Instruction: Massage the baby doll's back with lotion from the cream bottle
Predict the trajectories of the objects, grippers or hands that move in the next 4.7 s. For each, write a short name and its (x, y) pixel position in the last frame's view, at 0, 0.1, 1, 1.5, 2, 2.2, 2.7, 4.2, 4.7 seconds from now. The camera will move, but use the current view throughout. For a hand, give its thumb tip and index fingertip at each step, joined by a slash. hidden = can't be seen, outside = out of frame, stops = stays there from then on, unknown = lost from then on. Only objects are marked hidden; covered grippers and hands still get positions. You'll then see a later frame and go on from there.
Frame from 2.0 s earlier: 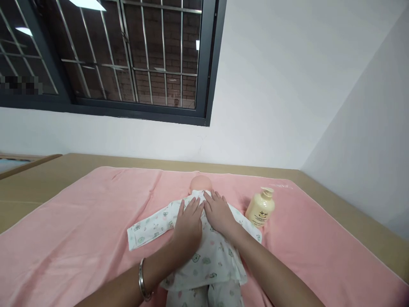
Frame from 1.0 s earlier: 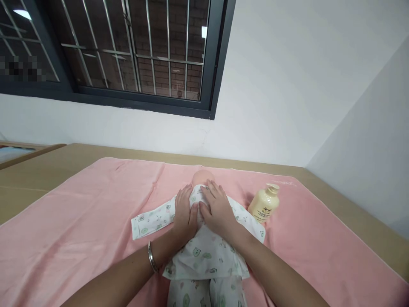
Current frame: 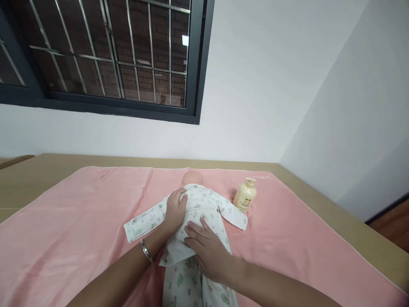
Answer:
left hand: (185, 194)/(188, 191) (184, 191)/(187, 188) (227, 173)/(237, 177) (234, 178)/(241, 181) unknown
right hand: (198, 253)/(183, 240) (201, 255)/(187, 246) (253, 192)/(243, 180) (250, 190)/(248, 179) (252, 183)/(250, 178) (255, 180)/(251, 179) (201, 209)/(201, 180) (167, 255)/(182, 205) (167, 281)/(182, 226)

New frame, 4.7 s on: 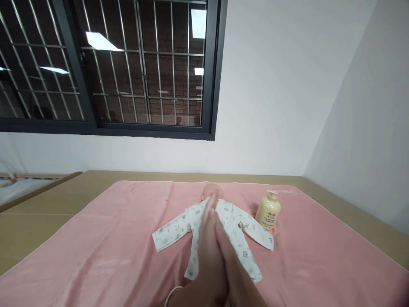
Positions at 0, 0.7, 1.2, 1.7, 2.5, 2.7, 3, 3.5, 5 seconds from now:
left hand: (208, 207)/(211, 196) (231, 236)/(235, 233) (200, 193)/(198, 185) (203, 207)/(204, 199) (209, 211)/(208, 201) (207, 209)/(206, 200) (208, 210)/(208, 201) (209, 210)/(209, 201) (214, 210)/(214, 204)
right hand: (204, 279)/(215, 226) (220, 244)/(213, 217) (222, 230)/(213, 213) (210, 220)/(202, 207) (215, 212)/(212, 201) (215, 223)/(205, 208) (215, 213)/(211, 202) (218, 219)/(212, 207) (220, 210)/(223, 202)

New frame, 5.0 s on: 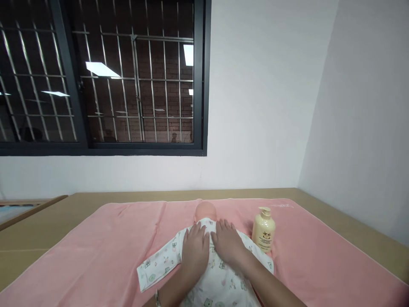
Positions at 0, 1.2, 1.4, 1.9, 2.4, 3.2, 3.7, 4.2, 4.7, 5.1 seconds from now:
left hand: (205, 232)/(206, 225) (203, 236)/(202, 226) (210, 250)/(208, 234) (200, 231)/(200, 224) (204, 233)/(202, 225) (204, 240)/(203, 229) (205, 241)/(200, 228) (204, 241)/(200, 227) (205, 242)/(203, 228) (199, 230)/(199, 226)
right hand: (212, 232)/(215, 222) (213, 226)/(212, 227) (215, 222)/(216, 221) (208, 239)/(210, 225) (210, 233)/(211, 223) (212, 231)/(212, 224) (212, 226)/(214, 226) (210, 228)/(214, 223) (210, 228)/(215, 219) (207, 241)/(209, 230)

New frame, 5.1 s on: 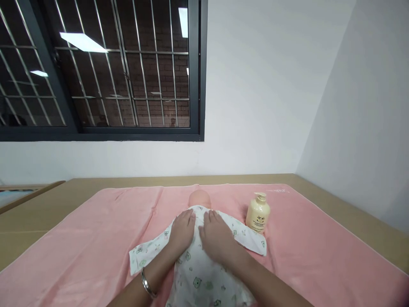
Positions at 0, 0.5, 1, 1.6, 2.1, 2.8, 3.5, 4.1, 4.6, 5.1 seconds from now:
left hand: (193, 214)/(194, 210) (199, 222)/(195, 212) (197, 222)/(200, 212) (196, 222)/(195, 212) (190, 224)/(190, 212) (187, 222)/(190, 213) (173, 213)/(178, 214) stops
right hand: (201, 224)/(204, 213) (204, 220)/(204, 212) (206, 222)/(204, 215) (205, 219)/(214, 213) (197, 224)/(194, 211) (200, 231)/(193, 220) (202, 293)/(189, 288) outside/(184, 302) outside/(184, 303) unknown

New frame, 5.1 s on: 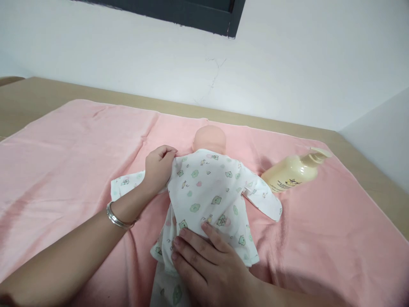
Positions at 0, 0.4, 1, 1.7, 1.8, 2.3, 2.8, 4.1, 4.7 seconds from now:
left hand: (172, 153)/(178, 154) (179, 155)/(181, 154) (210, 194)/(197, 194) (201, 190)/(200, 193) (203, 190)/(201, 192) (201, 191)/(201, 191) (198, 193)/(201, 191) (198, 195)/(215, 173) (199, 196)/(218, 178)

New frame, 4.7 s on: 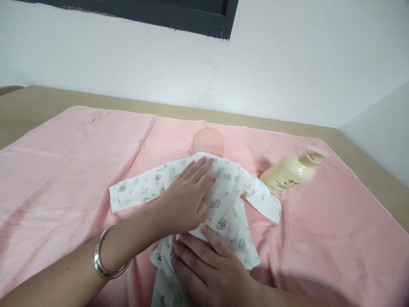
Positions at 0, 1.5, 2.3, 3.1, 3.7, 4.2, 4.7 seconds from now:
cream-colored lotion pump bottle: (291, 173) (291, 173) (295, 179) (287, 188) (351, 203) stops
left hand: (197, 200)/(216, 182) (193, 195)/(212, 169) (276, 150)/(289, 158) (257, 172)/(264, 169) (203, 146)/(202, 142) (212, 164)/(204, 169) (221, 165)/(213, 191)
right hand: (184, 275)/(173, 259) (185, 291)/(171, 262) (322, 169)/(321, 142) (314, 156)/(308, 149) (291, 134)/(259, 159) unknown

